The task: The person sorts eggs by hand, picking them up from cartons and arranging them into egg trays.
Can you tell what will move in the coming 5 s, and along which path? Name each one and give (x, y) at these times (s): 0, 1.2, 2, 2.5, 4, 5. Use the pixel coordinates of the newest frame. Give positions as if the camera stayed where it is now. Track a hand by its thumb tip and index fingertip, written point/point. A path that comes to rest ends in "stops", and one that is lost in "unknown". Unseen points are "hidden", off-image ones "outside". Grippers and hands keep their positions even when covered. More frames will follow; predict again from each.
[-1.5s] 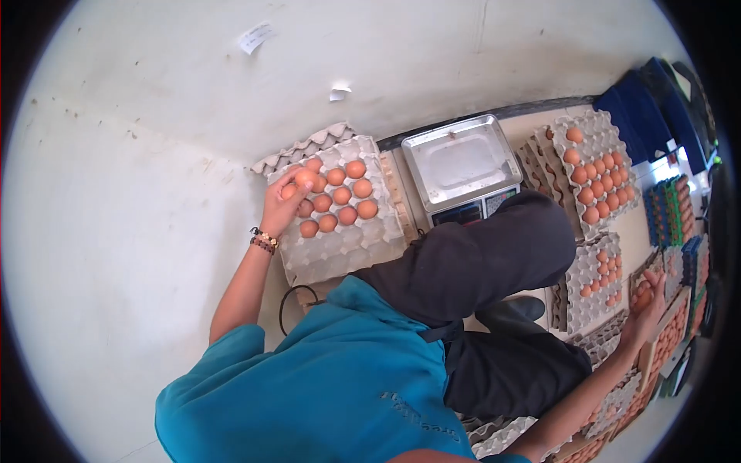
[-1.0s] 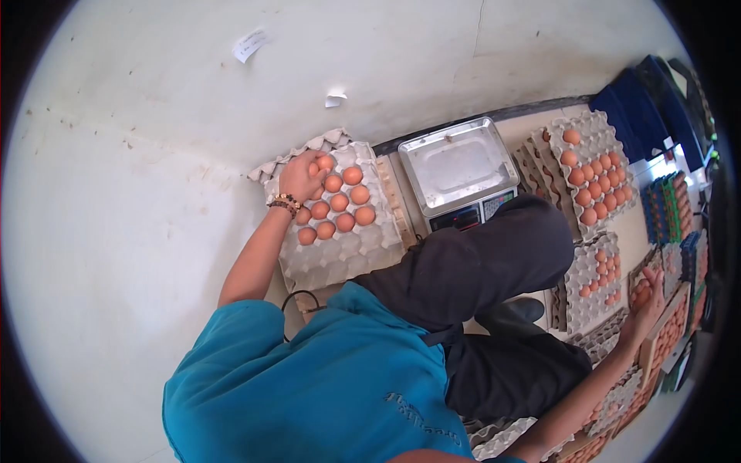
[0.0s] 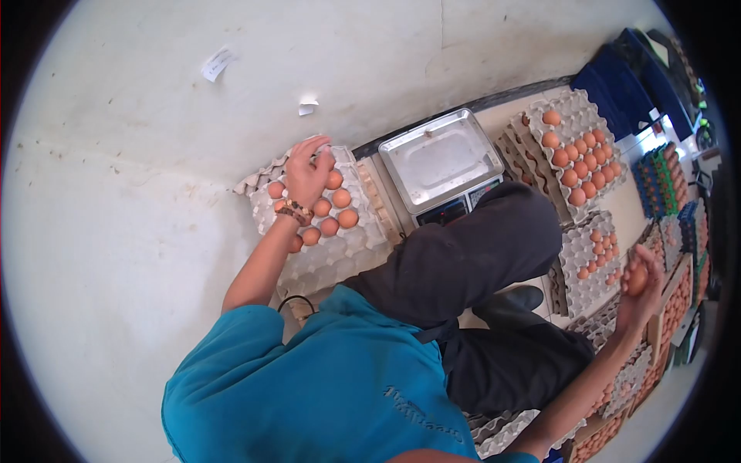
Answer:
brown egg: (637, 279) hidden hidden hidden (617, 273) (313, 243)
brown egg: (582, 273) (582, 273) (598, 283) hidden (335, 247) (344, 250)
brown egg: (592, 267) (592, 267) (592, 267) (594, 263) (355, 238) (355, 238)
left hand: (328, 149)/(327, 141) (354, 247)/(359, 230) (361, 229)/(370, 207) (385, 202)/(395, 181) (337, 253)/(335, 240) (325, 247)/(313, 227)
right hand: (655, 260)/(640, 249) (658, 272)/(654, 268) (606, 279)/(601, 273) (603, 261)/(597, 265) (633, 247)/(616, 243) (466, 380)/(474, 356)

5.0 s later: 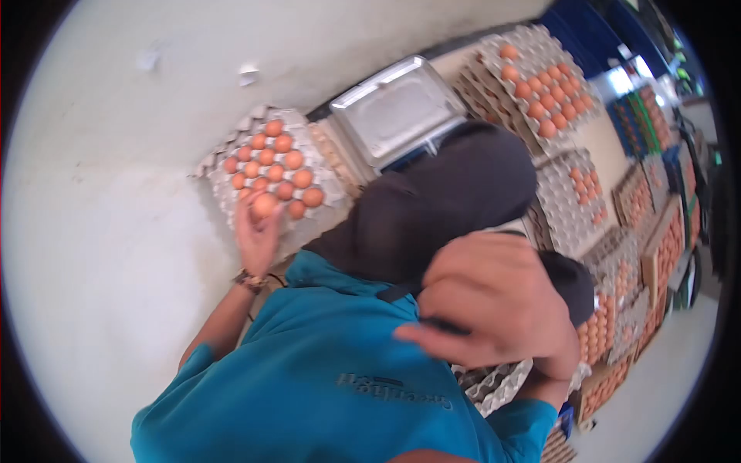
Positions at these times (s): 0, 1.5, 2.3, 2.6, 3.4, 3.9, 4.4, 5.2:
brown egg: (264, 206) hidden hidden hidden hidden hidden hidden (276, 221)
brown egg: hidden (589, 198) (617, 196) (639, 194) (624, 176) (632, 186) (557, 151) (246, 210)
brown egg: (575, 173) (575, 173) (591, 174) (614, 182) (482, 64) (527, 65) (520, 67) (520, 67)
left hand: (277, 208)/(262, 191) (329, 169)/(318, 151) (393, 110)/(390, 98) (617, 135)/(612, 139) (492, 56)/(493, 57) (530, 69)/(535, 59) (553, 164)/(579, 129) (251, 209)/(240, 201)
right hand: (423, 330)/(425, 298) (595, 199)/(590, 200) (591, 180)/(589, 177) (618, 200)/(619, 171) (639, 146)/(619, 143) (647, 156)/(630, 155) (598, 131)/(550, 115) (656, 156)/(611, 121)

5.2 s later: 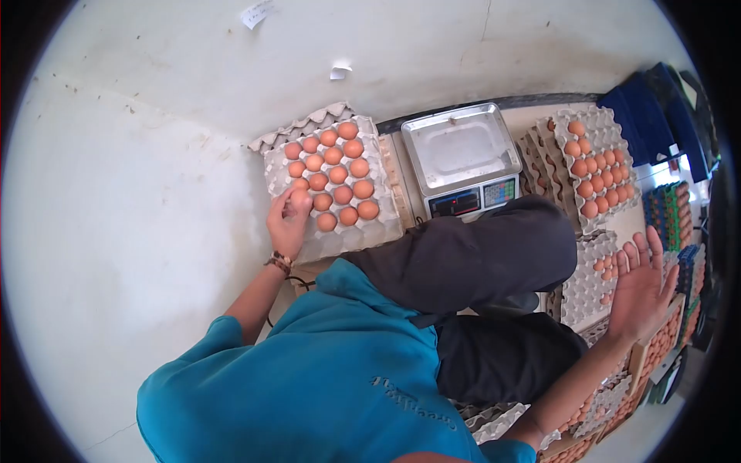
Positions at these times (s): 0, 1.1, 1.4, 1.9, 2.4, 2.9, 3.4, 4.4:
brown egg: (299, 200) hidden hidden hidden hidden hidden hidden (317, 218)
brown egg: hidden (602, 266) (608, 266) (619, 267) (636, 267) (664, 266) (644, 253) (367, 161)
brown egg: (607, 262) (607, 262) (607, 262) (604, 257) (636, 269) (645, 226) (622, 213) (339, 165)
left hand: (306, 202)/(297, 190) (421, 194)/(413, 178) (460, 210)/(443, 212) (430, 202)/(418, 210) (613, 214)/(625, 201) (667, 228)/(664, 229) (639, 205)/(644, 216) (373, 171)/(369, 148)
right hand: (674, 265)/(650, 227) (594, 273)/(602, 269) (610, 273)/(608, 270) (610, 258)/(612, 261) (643, 273)/(639, 267) (679, 262)/(671, 242) (632, 254)/(652, 236) (606, 238)/(616, 216)

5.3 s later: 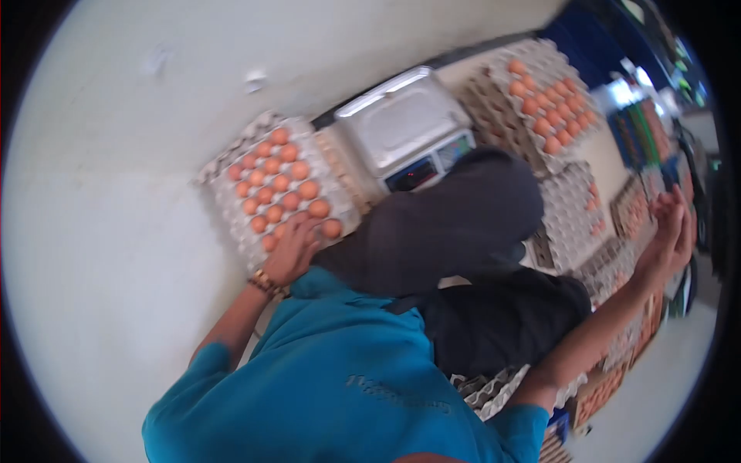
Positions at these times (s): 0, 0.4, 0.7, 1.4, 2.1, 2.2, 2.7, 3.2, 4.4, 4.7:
brown egg: hidden (597, 208) (595, 206) (610, 208) (630, 211) (629, 204) (611, 175) (594, 159) (539, 78) (539, 78)
brown egg: (597, 201) (597, 201) (597, 201) (599, 202) (635, 194) (636, 194) (602, 158) (605, 155) (528, 51) (531, 43)
left hand: (319, 246)/(320, 223) (308, 249)/(305, 229) (300, 247)/(299, 237) (378, 171)/(366, 171) (561, 128)/(566, 114) (635, 150)/(627, 141) (629, 130)/(626, 161) (633, 134)/(629, 157) (541, 44)/(536, 53) (538, 43)/(537, 44)
right hand: (677, 209)/(675, 187) (627, 234)/(625, 229) (596, 212)/(594, 218) (607, 205)/(606, 202) (639, 205)/(635, 191) (643, 209)/(640, 187) (669, 195)/(647, 170) (625, 185)/(639, 171) (672, 224)/(667, 213) (652, 239)/(646, 232)

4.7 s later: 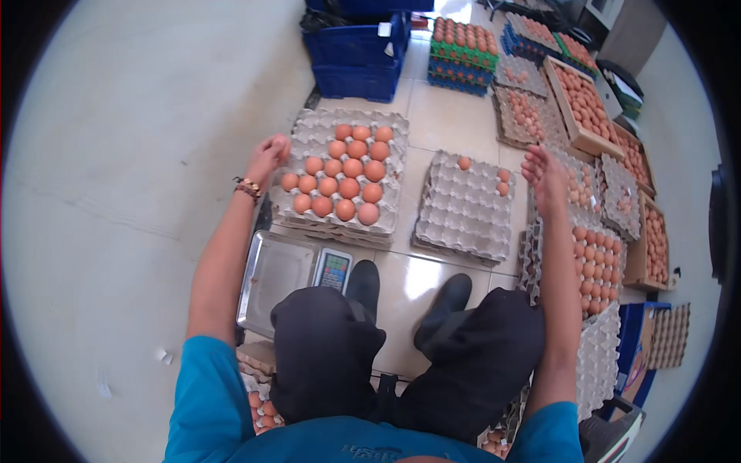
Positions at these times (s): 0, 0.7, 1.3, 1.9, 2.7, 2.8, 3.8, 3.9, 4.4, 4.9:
brown egg: (279, 147) (294, 162) stops
brown egg: (502, 188) (502, 185) (487, 187) (437, 193) (260, 364) (257, 380) (280, 440) stops
brown egg: (504, 175) (504, 175) (503, 174) (402, 223) (233, 373) (235, 385) (275, 455) (278, 455) (276, 454) hidden
left hand: (282, 142)/(286, 139) (280, 162)/(280, 152) (260, 181)/(259, 169) (428, 251)/(418, 167) (249, 383)/(245, 360) (252, 399)/(243, 372) (284, 449)/(267, 443) (286, 448)/(271, 443) (279, 453)/(268, 451) (274, 450)/(268, 448)
right hand: (542, 147)/(530, 149) (503, 185)/(508, 185) (500, 169)/(511, 175) (398, 220)/(409, 219) (267, 382)/(243, 355) (267, 392)/(238, 374) (269, 363)/(263, 351) (271, 361)/(265, 351) (375, 246)/(333, 245) (531, 129)/(522, 135)

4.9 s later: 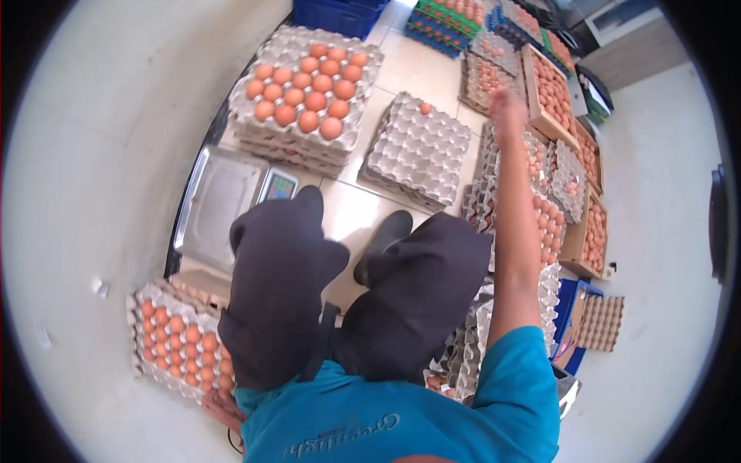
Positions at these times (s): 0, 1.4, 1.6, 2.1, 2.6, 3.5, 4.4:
brown egg: (425, 109) (354, 133) (263, 161) (191, 394) (228, 403) hidden hidden
gray cardboard egg tray: (419, 147) (419, 147) (419, 147) (419, 146) (419, 146) (486, 116) (566, 325)
left hand: (217, 394)/(210, 392) (376, 136)/(378, 90) (264, 171)/(263, 142) (192, 394)/(182, 390) (230, 410)/(217, 404) (168, 393)/(161, 392) (169, 235)/(144, 220)
right hand: (504, 88)/(494, 91) (370, 125)/(375, 120) (400, 110)/(399, 112) (427, 180)/(450, 174) (432, 184)/(456, 167) (479, 157)/(472, 159) (533, 387)/(547, 380)

